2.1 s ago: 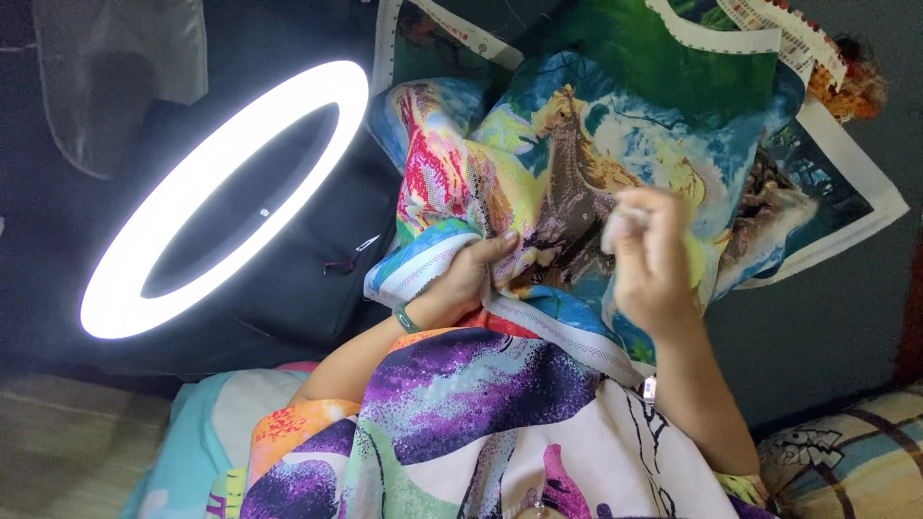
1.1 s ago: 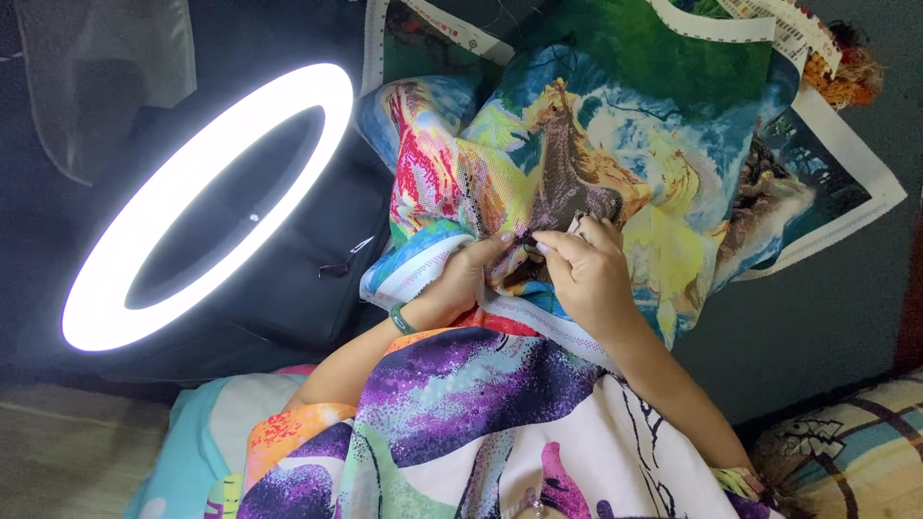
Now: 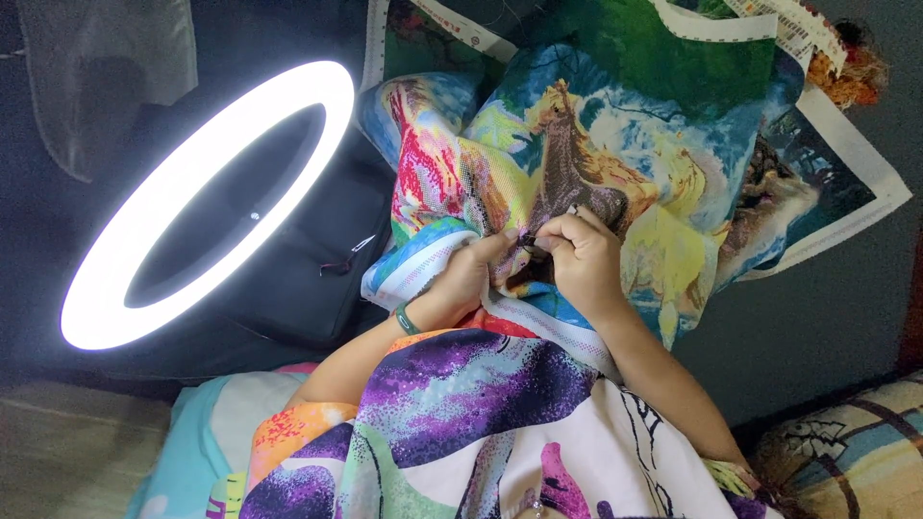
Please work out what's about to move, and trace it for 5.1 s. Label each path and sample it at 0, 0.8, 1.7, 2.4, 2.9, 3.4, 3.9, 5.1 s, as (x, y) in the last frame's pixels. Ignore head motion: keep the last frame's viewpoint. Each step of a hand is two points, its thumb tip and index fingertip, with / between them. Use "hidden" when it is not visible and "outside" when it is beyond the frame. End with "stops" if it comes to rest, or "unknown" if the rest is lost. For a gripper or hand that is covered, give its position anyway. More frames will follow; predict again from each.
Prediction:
small folded white tissue: (573, 212) (553, 208) (625, 229) (580, 226) (586, 228) (580, 226) (566, 223) hidden
left hand: (529, 236)/(517, 244) (538, 271)/(521, 243) (511, 237)/(511, 248) (511, 226)/(512, 242) (515, 227)/(518, 219) (517, 230)/(517, 219) (525, 229)/(518, 241) (396, 358)/(395, 326)
right hand: (535, 235)/(541, 240) (519, 241)/(530, 251) (647, 208)/(632, 204) (598, 224)/(597, 224) (551, 247)/(543, 241) (551, 247)/(541, 243) (548, 244)/(538, 243) (679, 328)/(700, 277)

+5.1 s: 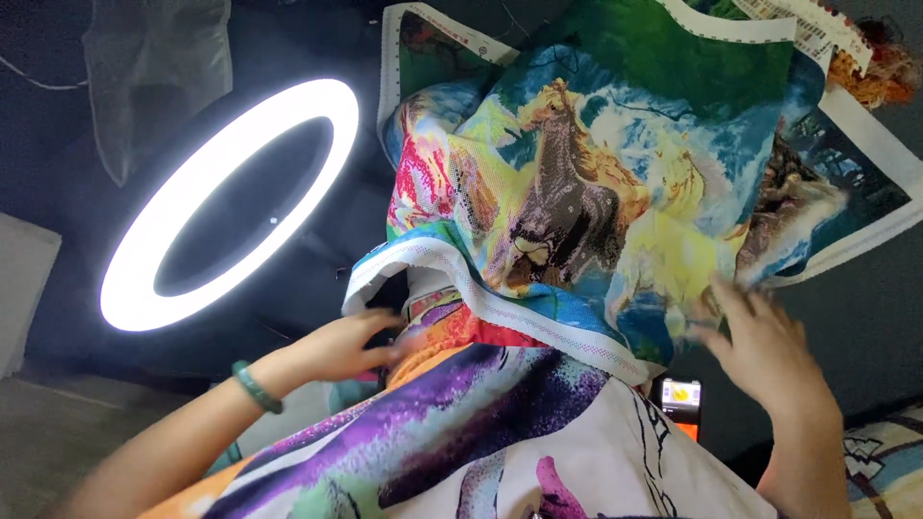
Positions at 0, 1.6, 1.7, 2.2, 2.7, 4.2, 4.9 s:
left hand: (402, 356)/(403, 327) (45, 357)/(67, 344) (73, 367)/(97, 355) (434, 324)/(427, 317) (515, 246)/(501, 245) (541, 226)/(523, 253) (539, 225)/(528, 249)
right hand: (687, 329)/(709, 278) (768, 356)/(815, 319) (748, 337)/(770, 300) (534, 238)/(536, 232) (550, 217)/(549, 226) (542, 225)/(538, 235) (549, 222)/(544, 236)

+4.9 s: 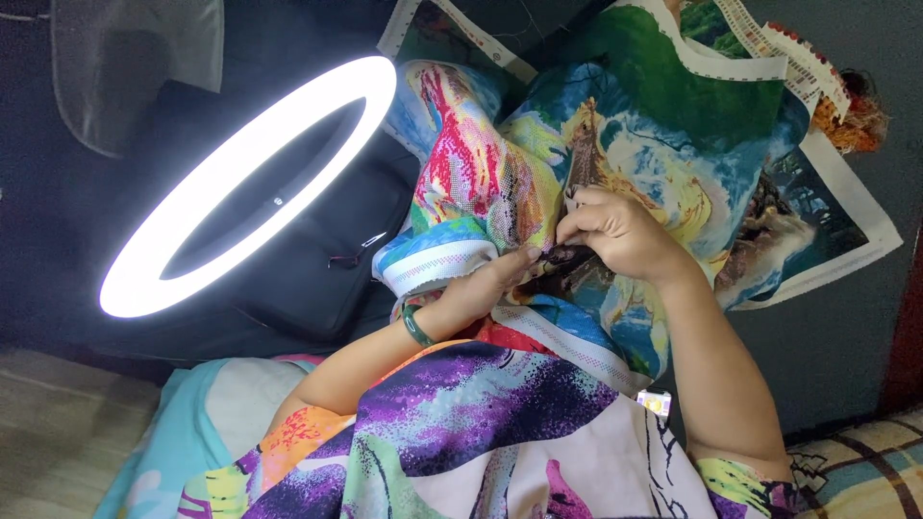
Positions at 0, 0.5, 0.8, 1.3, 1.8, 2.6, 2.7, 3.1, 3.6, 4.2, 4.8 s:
small folded white tissue: hidden (599, 193) (606, 211) (571, 231) (589, 271) (589, 238) (590, 236) (595, 232) (593, 228) (584, 222) (585, 224)
left hand: (559, 234)/(536, 255) (559, 236)/(540, 255) (562, 238)/(544, 255) (566, 241)/(548, 257) (584, 227)/(546, 244) (572, 226)/(543, 239) (574, 228)/(541, 240) (589, 229)/(548, 243) (590, 227)/(547, 239) stops
right hand: (563, 231)/(558, 244) (562, 230)/(566, 214) (577, 232)/(574, 225) (561, 259)/(537, 239) (598, 281)/(590, 296) (551, 257)/(553, 261) (549, 256)/(553, 257) (559, 249)/(556, 244) (561, 247)/(555, 243) stops

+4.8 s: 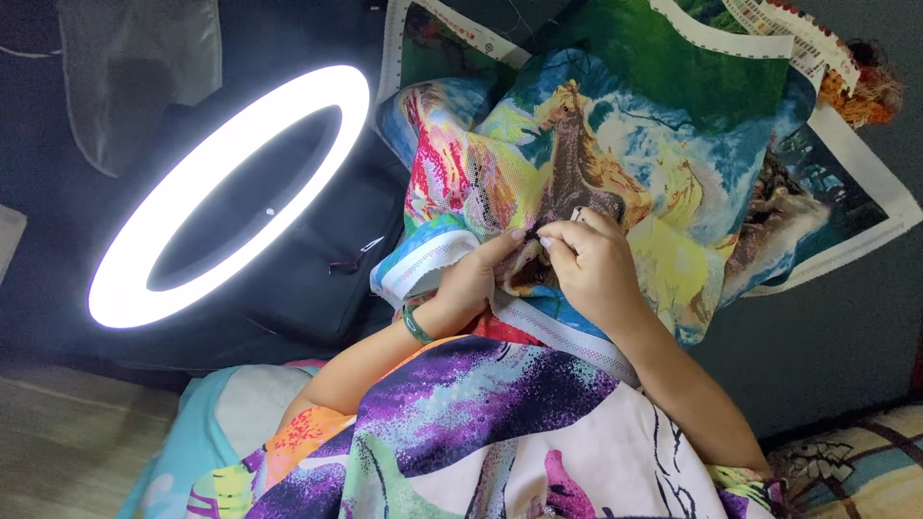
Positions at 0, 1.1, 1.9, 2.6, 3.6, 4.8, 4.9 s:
small folded white tissue: (578, 215) (576, 216) (585, 215) (593, 213) (569, 231) hidden hidden
left hand: (575, 213)/(536, 232) (568, 213)/(528, 234) (569, 223)/(533, 243) (557, 231)/(528, 247) (542, 217)/(535, 246) (520, 242)/(512, 252) (515, 245)/(508, 249)
right hand: (550, 237)/(543, 234) (547, 240)/(540, 237) (539, 236)/(541, 242) (548, 240)/(558, 238) (573, 228)/(572, 237) (542, 253)/(537, 246) (543, 253)/(536, 247)

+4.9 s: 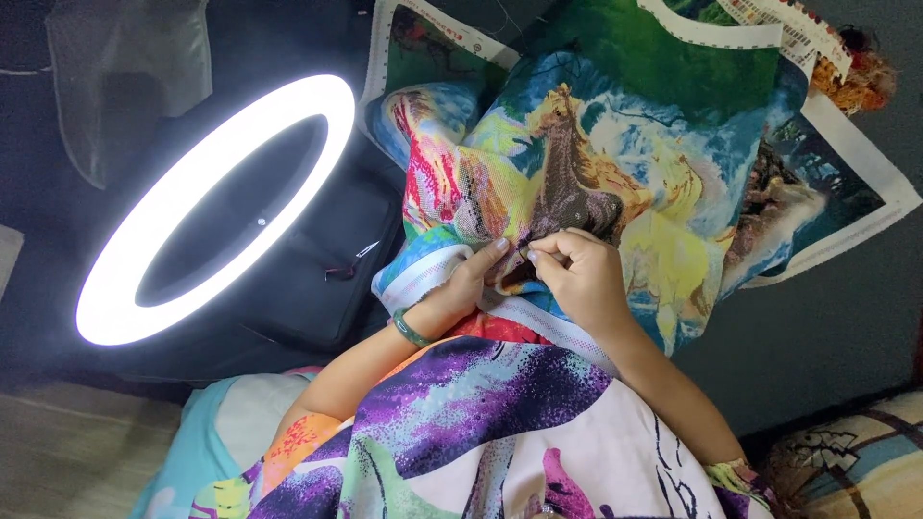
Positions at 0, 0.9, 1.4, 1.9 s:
left hand: (511, 246)/(504, 250) (457, 275)/(460, 275) (268, 329)/(282, 320) (50, 326)/(47, 283)
right hand: (538, 256)/(531, 250) (691, 301)/(766, 258) (710, 337)/(783, 284) (800, 351)/(874, 365)

